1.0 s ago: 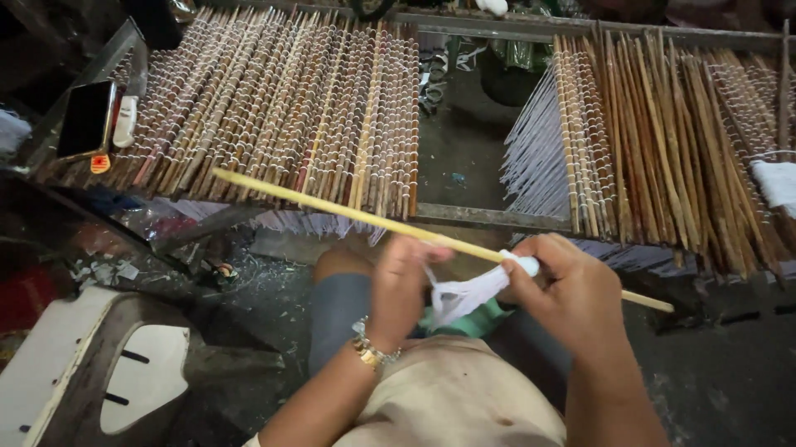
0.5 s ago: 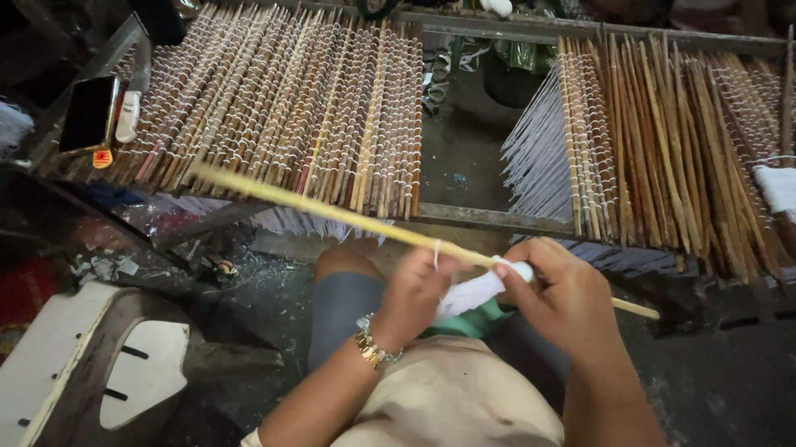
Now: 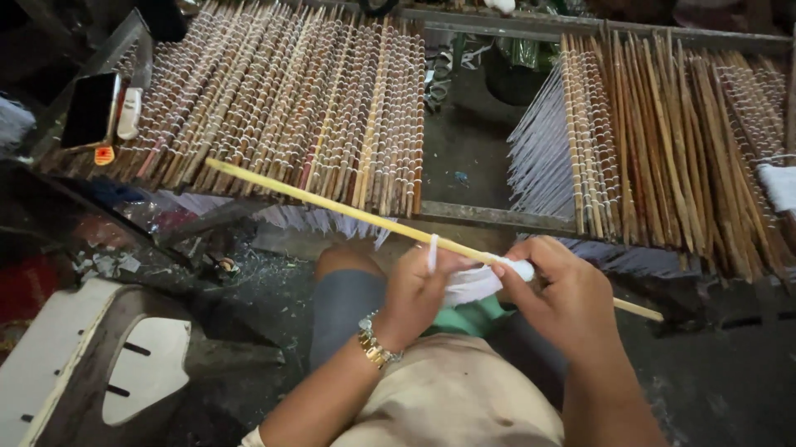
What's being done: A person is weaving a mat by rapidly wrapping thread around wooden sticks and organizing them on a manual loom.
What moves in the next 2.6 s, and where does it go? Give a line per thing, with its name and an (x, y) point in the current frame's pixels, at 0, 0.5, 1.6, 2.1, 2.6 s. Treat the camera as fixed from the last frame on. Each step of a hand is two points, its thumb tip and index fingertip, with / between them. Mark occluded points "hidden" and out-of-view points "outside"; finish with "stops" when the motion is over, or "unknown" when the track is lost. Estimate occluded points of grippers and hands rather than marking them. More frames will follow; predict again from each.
long yellow wooden stick: (434, 240) (440, 238) (504, 243) (518, 215) (507, 173)
bundle of white threads: (483, 281) (475, 285) (488, 279) (529, 274) (537, 258)
left hand: (453, 262)/(469, 266) (443, 254)/(449, 254) (312, 204)/(319, 206) (323, 199)/(335, 209) (435, 250)/(439, 256)
right hand: (501, 272)/(509, 265) (501, 267)/(511, 260) (545, 255)/(551, 248) (576, 227)/(583, 216) (584, 206)/(585, 194)

